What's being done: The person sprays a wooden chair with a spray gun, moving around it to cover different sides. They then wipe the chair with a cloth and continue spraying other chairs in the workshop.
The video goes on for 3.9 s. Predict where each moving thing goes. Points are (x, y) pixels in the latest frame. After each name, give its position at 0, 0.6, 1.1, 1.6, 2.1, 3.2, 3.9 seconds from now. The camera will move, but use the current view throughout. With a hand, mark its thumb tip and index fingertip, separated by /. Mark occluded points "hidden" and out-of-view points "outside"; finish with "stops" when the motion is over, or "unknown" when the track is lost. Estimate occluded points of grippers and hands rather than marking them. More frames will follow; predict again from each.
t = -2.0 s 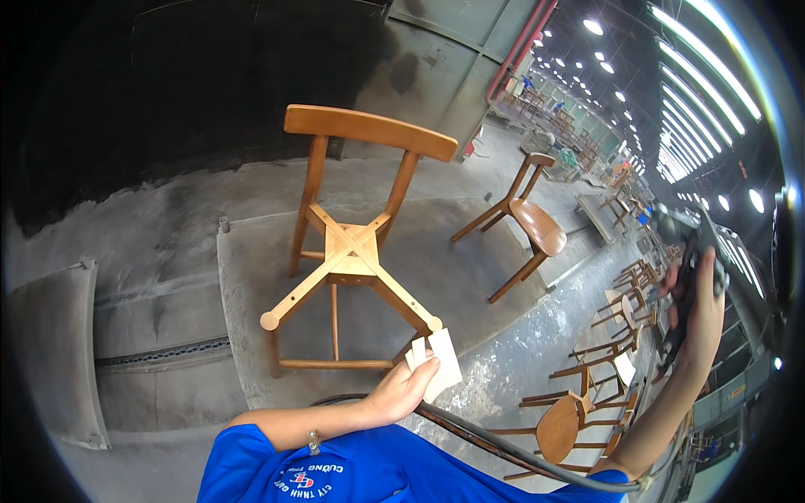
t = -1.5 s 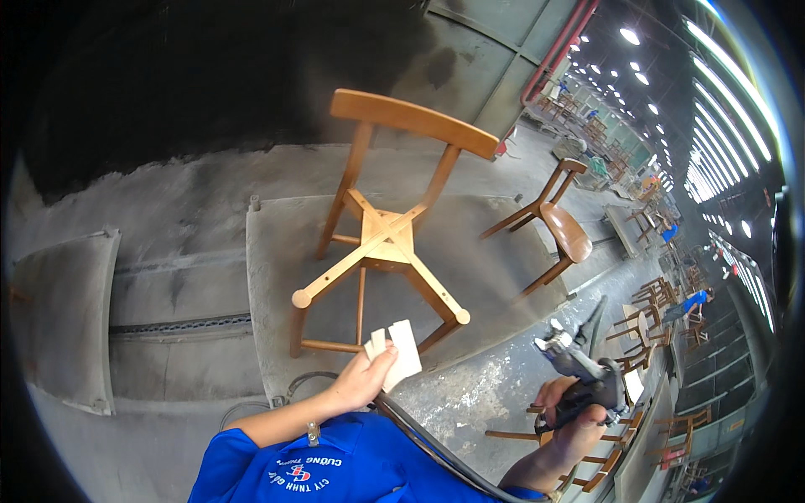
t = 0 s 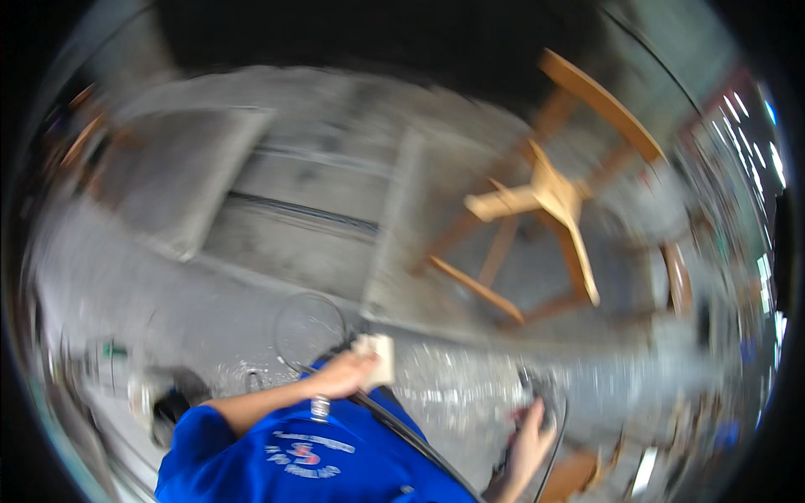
metal spray gun with hose: (538, 396) (359, 273) (165, 248) (102, 203) (69, 207) (85, 119) (60, 161)
notched beige sandpaper pieces: (375, 358) (304, 323) (198, 331) (131, 297) (104, 289) (69, 200) (92, 147)
tall seatless wooden chair frame: (83, 138) (83, 138) (83, 138) (83, 138) (83, 138) (83, 138) (127, 117)
left hand: (377, 354)/(376, 371) (297, 319)/(303, 323) (192, 330)/(197, 327) (128, 297)/(133, 295) (101, 290)/(104, 290) (68, 200)/(74, 201) (94, 147)/(98, 147)
right hand: (538, 401)/(525, 406) (362, 279)/(357, 299) (161, 247)/(171, 256) (101, 204)/(106, 210) (67, 210)/(71, 215) (83, 119)/(86, 121) (60, 159)/(64, 162)

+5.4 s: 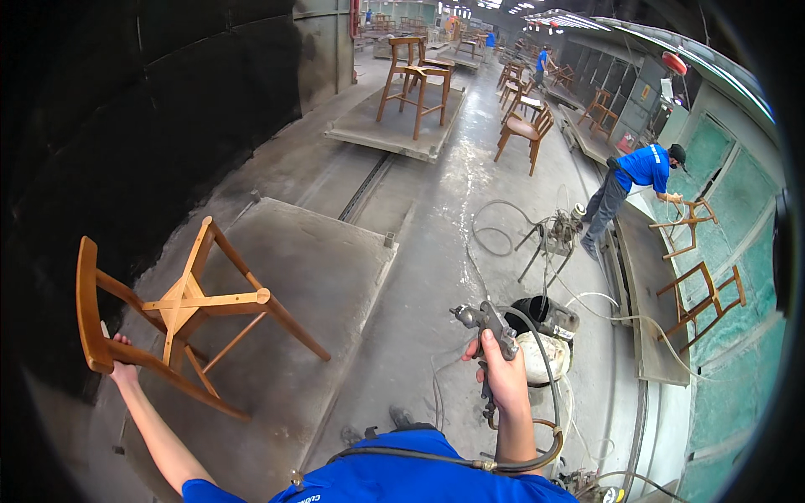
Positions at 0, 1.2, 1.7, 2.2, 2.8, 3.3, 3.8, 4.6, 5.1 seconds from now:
metal spray gun with hose: (491, 327) (420, 339) (421, 368) (451, 372) (429, 370) (423, 361) (411, 363) (396, 379) (399, 405)
notched beige sandpaper pieces: (106, 333) (87, 389) (77, 377) (33, 329) hidden hidden hidden (123, 384) (148, 449)
tall seatless wooden chair frame: (186, 308) (166, 327) (157, 315) (162, 314) (164, 315) hidden hidden (213, 313) (217, 280)
left hand: (100, 342)/(107, 331) (85, 369)/(82, 356) (81, 360)/(80, 347) (43, 320)/(50, 302) (40, 301)/(42, 294) unknown
right hand: (486, 330)/(475, 338) (423, 349)/(416, 340) (424, 381)/(420, 367) (454, 377)/(448, 383) (458, 389)/(431, 396) (441, 361)/(435, 373) (421, 376)/(416, 361) (401, 381)/(399, 365) (401, 416)/(403, 390)

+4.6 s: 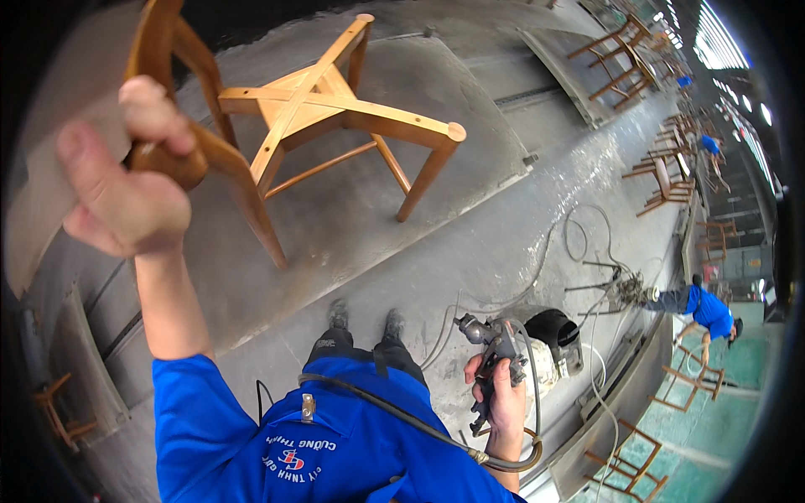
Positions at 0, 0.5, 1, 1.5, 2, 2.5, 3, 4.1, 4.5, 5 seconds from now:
metal spray gun with hose: (496, 346) (472, 373) (523, 382) (599, 407) (606, 428) (536, 418) (475, 381) (518, 344) (508, 306) (509, 247)
notched beige sandpaper pieces: (57, 189) (81, 320) (111, 382) (128, 425) (102, 367) (87, 68) outside (208, 219) (334, 338) (394, 307)
tall seatless wooden chair frame: (308, 107) (339, 72) (348, 69) (348, 69) (348, 69) (348, 69) (353, 68) (219, 107) stops
left hand: (81, 148)/(166, 132) outside (121, 383)/(122, 341) (136, 443)/(108, 419) (103, 385)/(79, 340) (86, 79)/(112, 44) outside (217, 242)/(234, 253) (334, 345)/(343, 359) (395, 318)/(403, 337)
right hand: (509, 360)/(502, 327) (472, 392)/(481, 355) (531, 393)/(515, 383) (617, 434)/(576, 415) (617, 467)/(587, 427) (534, 457)/(533, 404) (478, 381)/(464, 380) (539, 356)/(508, 355) (525, 309)/(498, 322) (511, 240)/(504, 257)

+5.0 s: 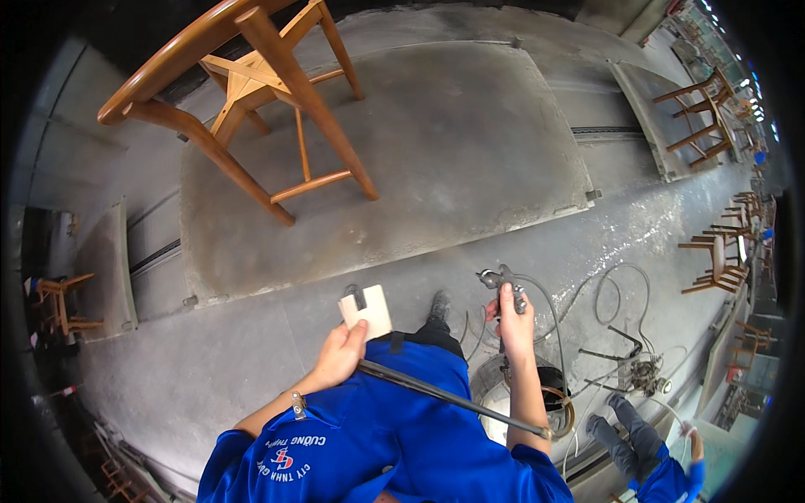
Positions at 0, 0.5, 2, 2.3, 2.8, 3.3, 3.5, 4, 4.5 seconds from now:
metal spray gun with hose: (506, 289) (596, 294) (380, 380) (365, 387) (389, 413) (345, 425) (269, 409) (164, 376) (142, 371)
notched beige sandpaper pieces: (366, 311) (429, 308) (272, 366) (264, 373) (272, 361) (253, 346) (226, 338) (169, 329) (156, 326)
left hand: (362, 321)/(365, 342) (429, 317)/(428, 338) (270, 374)/(282, 390) (262, 381)/(275, 396) (268, 370)/(282, 383) (249, 356)/(263, 367) (222, 345)/(234, 357) (165, 335)/(179, 347) (153, 331)/(166, 342)
right hand: (508, 283)/(497, 298) (632, 302)/(588, 313) (373, 387)/(376, 385) (362, 394)/(363, 393) (388, 454)/(397, 398) (325, 438)/(347, 405) (264, 417)/(271, 402) (175, 379)/(150, 362) (154, 372)/(125, 351)

